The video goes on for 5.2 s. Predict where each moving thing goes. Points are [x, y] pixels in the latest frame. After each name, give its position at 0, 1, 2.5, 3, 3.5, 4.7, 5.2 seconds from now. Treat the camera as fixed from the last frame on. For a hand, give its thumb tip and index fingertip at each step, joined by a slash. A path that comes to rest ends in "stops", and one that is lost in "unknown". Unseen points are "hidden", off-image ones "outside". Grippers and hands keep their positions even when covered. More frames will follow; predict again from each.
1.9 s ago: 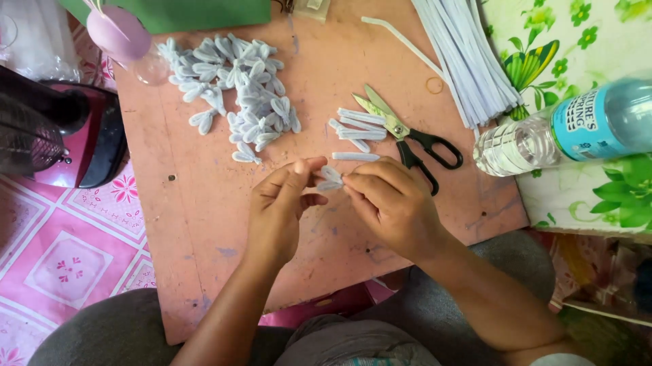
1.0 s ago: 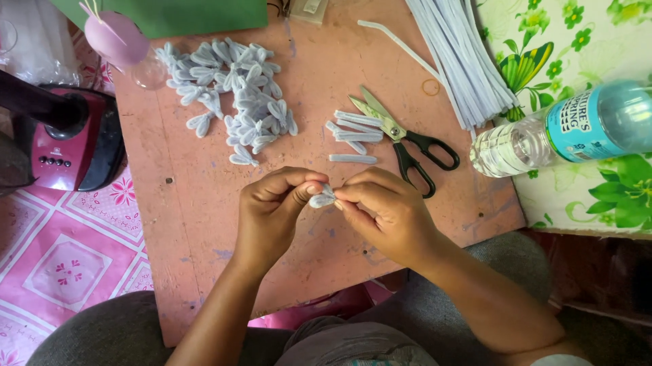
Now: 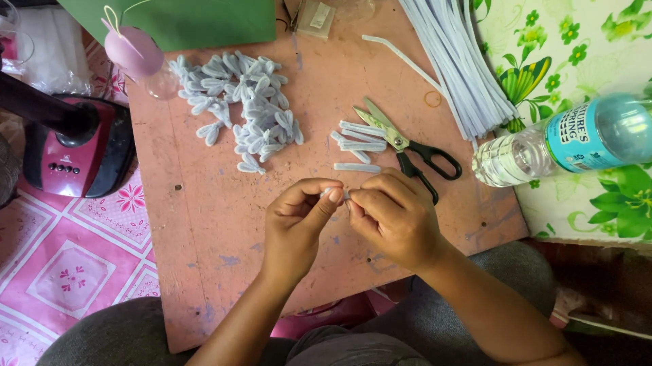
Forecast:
pale blue pipe cleaner piece: [357, 168] [357, 168] hidden [390, 201] [385, 199] [397, 179] [381, 182]
left hand: [339, 191]/[339, 184] [380, 261]/[382, 204] [380, 272]/[380, 204] [393, 293]/[393, 236] [393, 293]/[396, 243] [368, 194]/[362, 170] [367, 185]/[364, 186]
right hand: [356, 188]/[354, 205] [399, 216]/[405, 201] [381, 152]/[374, 139] [386, 184]/[385, 181] [375, 188]/[377, 186] [377, 185]/[386, 175] [380, 176]/[385, 162]

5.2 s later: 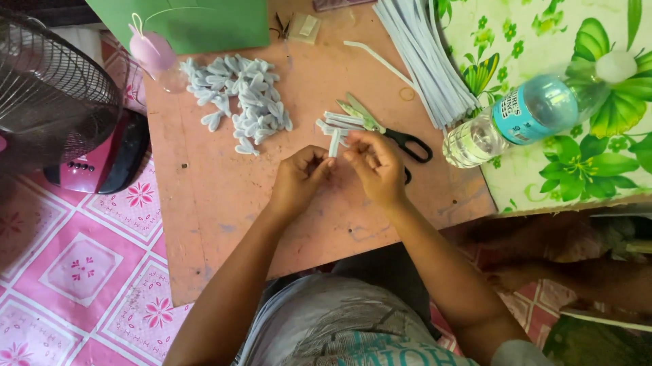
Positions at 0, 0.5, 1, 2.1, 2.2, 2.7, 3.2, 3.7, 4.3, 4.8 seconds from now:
left hand: [335, 160]/[333, 162] [334, 162]/[333, 158] [332, 163]/[329, 160] [333, 144]/[328, 147] [333, 147]/[330, 149] [319, 151]/[323, 155] [320, 150]/[319, 150] [319, 151]/[320, 155] [320, 155]/[323, 158] [327, 153]/[327, 151]
right hand: [341, 148]/[345, 136] [343, 131]/[342, 125] [355, 127]/[357, 120] [327, 148]/[333, 144] [330, 146]/[347, 137] [327, 150]/[325, 145] [325, 150]/[323, 152] [323, 154]/[329, 142] [321, 155]/[320, 153] [322, 151]/[322, 158]

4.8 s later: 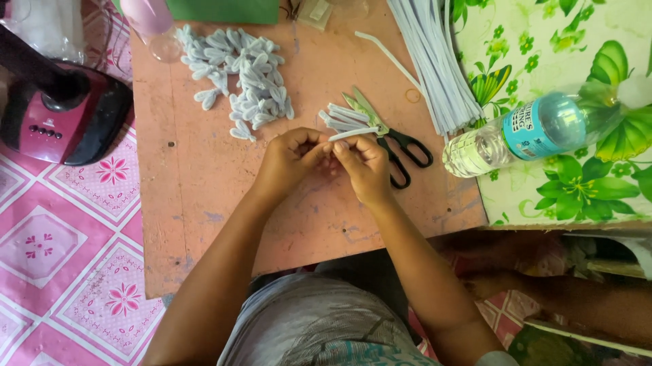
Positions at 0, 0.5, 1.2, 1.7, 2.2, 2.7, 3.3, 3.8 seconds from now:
pale blue pipe cleaner piece: [344, 134] [340, 133] [347, 138] [341, 139] [333, 143] [330, 145] [328, 146] [326, 140]
left hand: [332, 146]/[331, 145] [324, 143]/[323, 145] [333, 155]/[332, 156] [328, 141]/[325, 140] [328, 146]/[329, 149] [325, 144]/[322, 147] [322, 145]/[324, 145] [313, 137]/[312, 137]
right hand: [328, 143]/[326, 151] [329, 144]/[331, 135] [355, 133]/[360, 131] [346, 138]/[353, 126] [341, 143]/[337, 140] [347, 140]/[343, 124] [334, 144]/[331, 147] [334, 143]/[332, 127]

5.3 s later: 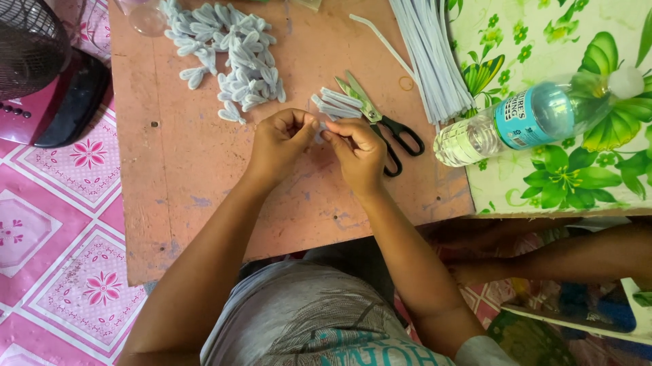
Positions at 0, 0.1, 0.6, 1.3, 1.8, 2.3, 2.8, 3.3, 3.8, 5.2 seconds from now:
pale blue pipe cleaner piece: [320, 130] [321, 130] [318, 121] [323, 122] [326, 117] [329, 123] [322, 123] stops
left hand: [315, 123]/[315, 128] [315, 124]/[315, 128] [309, 114]/[307, 118] [311, 118]/[309, 123] [318, 118]/[315, 119] [328, 123]/[327, 121] [331, 124]/[325, 124] [321, 118]/[319, 123] [323, 118]/[322, 115] [313, 122]/[313, 128]

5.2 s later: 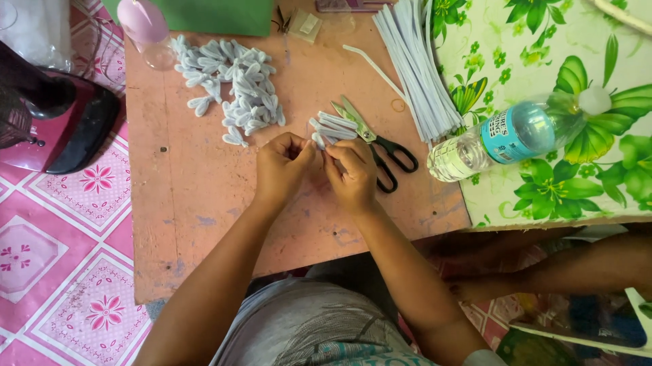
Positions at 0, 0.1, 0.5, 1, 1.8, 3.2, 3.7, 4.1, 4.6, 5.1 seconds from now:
pale blue pipe cleaner piece: [318, 141] [321, 140] [318, 139] [275, 131] [206, 118] stops
pale blue pipe cleaner piece: hidden hidden hidden [335, 139] [323, 133] [326, 120] [333, 138] [335, 139] [329, 144] [338, 156]
left hand: [311, 144]/[311, 150] [313, 144]/[313, 149] [316, 142]/[314, 145] [276, 130]/[272, 118] [326, 149]/[321, 138] [316, 144]/[316, 148] [322, 152]/[319, 156] [319, 157]/[319, 161] [308, 157]/[310, 164] [320, 152]/[315, 152]
right hand: [326, 148]/[324, 150] [327, 147]/[327, 148] [322, 147]/[326, 141] [343, 142]/[346, 139] [326, 154]/[331, 149] [345, 141]/[347, 137] [316, 157]/[326, 154] [320, 155]/[324, 150] [321, 153]/[315, 157] [319, 155]/[323, 160]

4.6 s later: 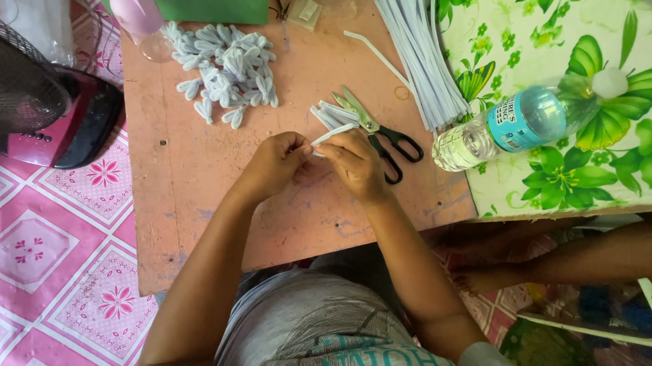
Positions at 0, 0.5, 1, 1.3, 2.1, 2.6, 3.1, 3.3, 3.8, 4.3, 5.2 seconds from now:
pale blue pipe cleaner piece: [330, 135] [339, 147] [333, 133] [340, 144] [330, 135] [334, 130] [344, 135] [344, 136] [330, 142] [329, 152] [325, 149]
left hand: [309, 149]/[311, 156] [320, 143]/[316, 143] [317, 147]/[316, 151] [321, 144]/[314, 145] [313, 140]/[314, 144] [319, 142]/[318, 146] [332, 152]/[329, 154] [331, 150]/[328, 149] [321, 145]/[318, 145] [324, 153]/[323, 150] [316, 148]/[318, 156]
right hand: [321, 144]/[316, 148] [320, 146]/[325, 152] [324, 144]/[315, 142] [322, 145]/[324, 150] [320, 146]/[325, 136] [329, 140]/[329, 133] [353, 130]/[361, 127] [351, 130]/[358, 124] [336, 142]/[332, 133] [335, 149]/[327, 144] [322, 149]/[321, 154]

